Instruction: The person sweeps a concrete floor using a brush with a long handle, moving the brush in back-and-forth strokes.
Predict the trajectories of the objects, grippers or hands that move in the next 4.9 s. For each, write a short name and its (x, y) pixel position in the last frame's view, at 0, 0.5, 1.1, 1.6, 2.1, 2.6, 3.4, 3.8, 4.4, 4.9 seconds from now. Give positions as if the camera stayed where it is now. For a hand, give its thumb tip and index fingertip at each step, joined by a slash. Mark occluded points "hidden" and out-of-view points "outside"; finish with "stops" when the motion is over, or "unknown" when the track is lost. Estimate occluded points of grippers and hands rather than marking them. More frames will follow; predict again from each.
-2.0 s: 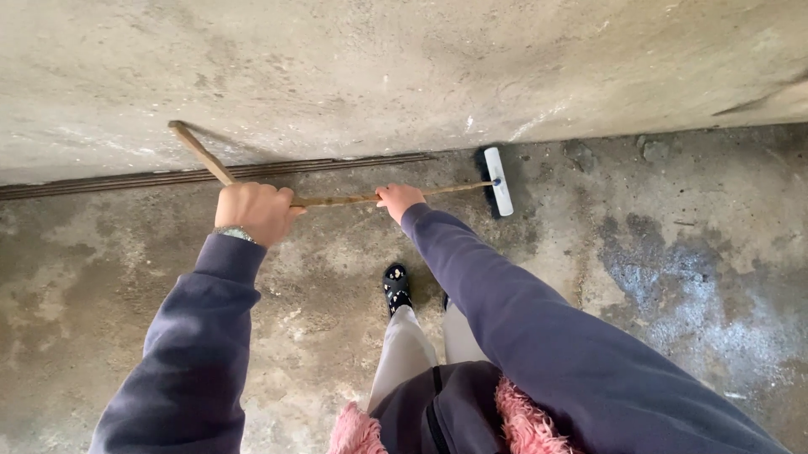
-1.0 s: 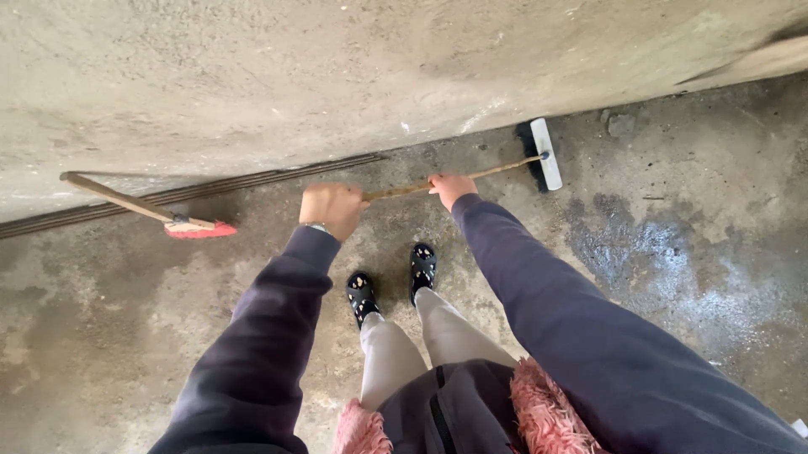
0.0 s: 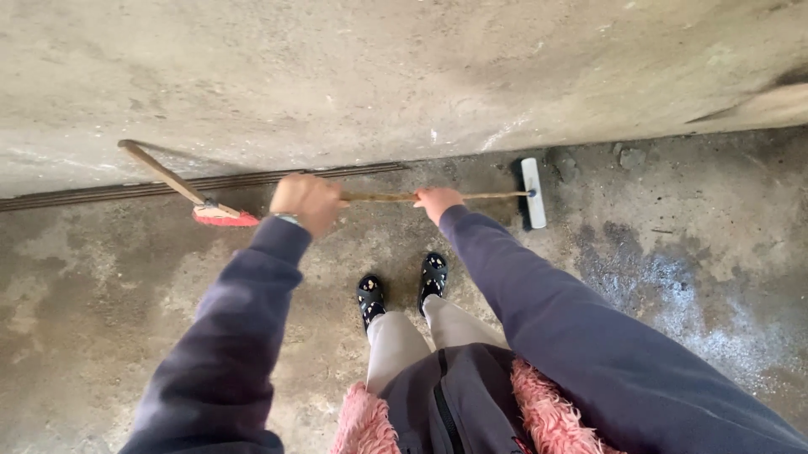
long-handled broom with white head and black bristles: (472, 197) (374, 214) (352, 216) (403, 207) (450, 210) (378, 215) (447, 196) (469, 197) (469, 194) (517, 179)
left hand: (336, 203)/(327, 199) (194, 240)/(178, 229) (186, 235)/(167, 225) (261, 228)/(256, 229) (325, 228)/(316, 234) (212, 247)/(202, 244) (316, 217)/(317, 219) (339, 213)/(337, 214) (336, 206)/(333, 208) (399, 182)/(392, 178)
right hand: (427, 201)/(420, 200) (319, 219)/(320, 217) (299, 218)/(303, 212) (361, 217)/(361, 213) (407, 216)/(410, 216) (326, 226)/(331, 220) (406, 211)/(402, 207) (424, 210)/(418, 205) (418, 207)/(415, 203) (468, 191)/(461, 186)

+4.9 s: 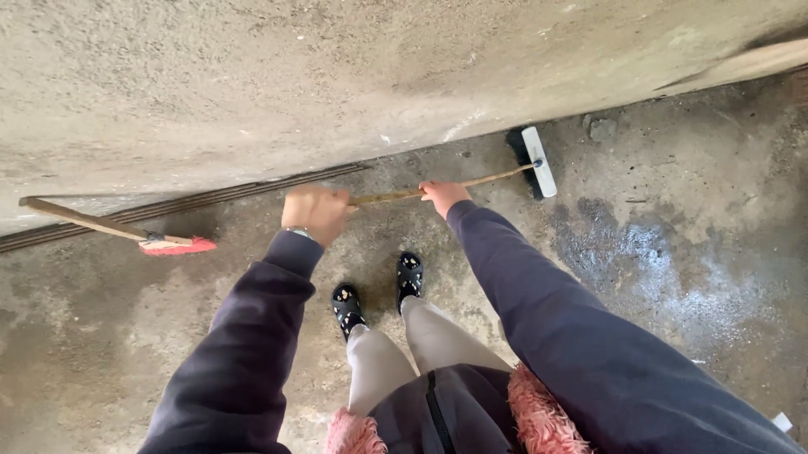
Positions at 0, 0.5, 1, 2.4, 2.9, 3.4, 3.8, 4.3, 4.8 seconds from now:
long-handled broom with white head and black bristles: (477, 182) (484, 182) (511, 194) (484, 178) (498, 170) (570, 164) (549, 192) (486, 268) (464, 284)
left hand: (345, 206)/(337, 204) (357, 200)/(344, 196) (389, 214)/(379, 211) (335, 200)/(327, 194) (372, 192)/(359, 189) (457, 182)/(454, 184) (421, 215)/(408, 211) (342, 303)/(328, 296) (333, 333)/(319, 332)
right hand: (430, 193)/(422, 188) (441, 190)/(430, 186) (468, 200)/(458, 198) (428, 188)/(420, 187) (447, 181)/(440, 182) (527, 175)/(522, 178) (493, 199)/(487, 200) (426, 263)/(426, 259) (407, 284)/(404, 275)

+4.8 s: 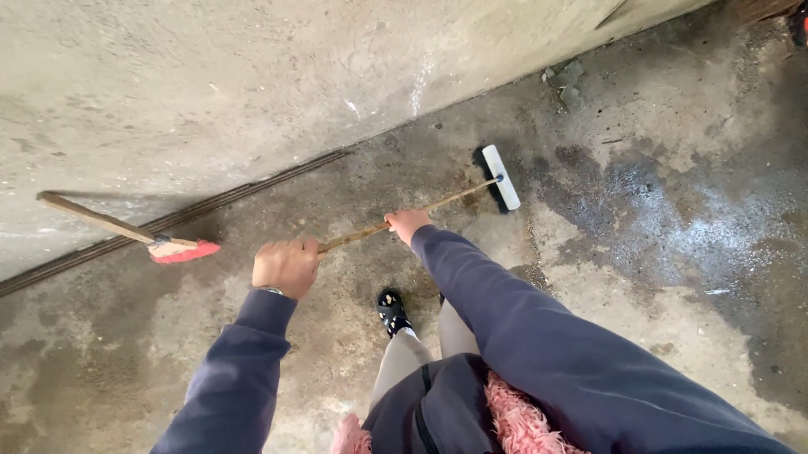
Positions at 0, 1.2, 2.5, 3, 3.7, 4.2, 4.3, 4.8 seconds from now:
long-handled broom with white head and black bristles: (439, 204) (480, 169) (515, 202) (465, 272) (495, 259) (503, 258) (499, 262) (522, 247)
left hand: (317, 250)/(306, 252) (365, 206)/(354, 211) (396, 251)/(383, 253) (332, 339)/(321, 339) (396, 323)/(388, 325) (402, 323)/(387, 324) (396, 329)/(378, 329) (427, 306)/(419, 307)
right hand: (392, 226)/(390, 220) (428, 199)/(425, 192) (456, 223)/(453, 219) (407, 285)/(405, 275) (448, 276)/(445, 272) (453, 271)/(451, 269) (447, 274)/(445, 272) (469, 268)/(471, 263)

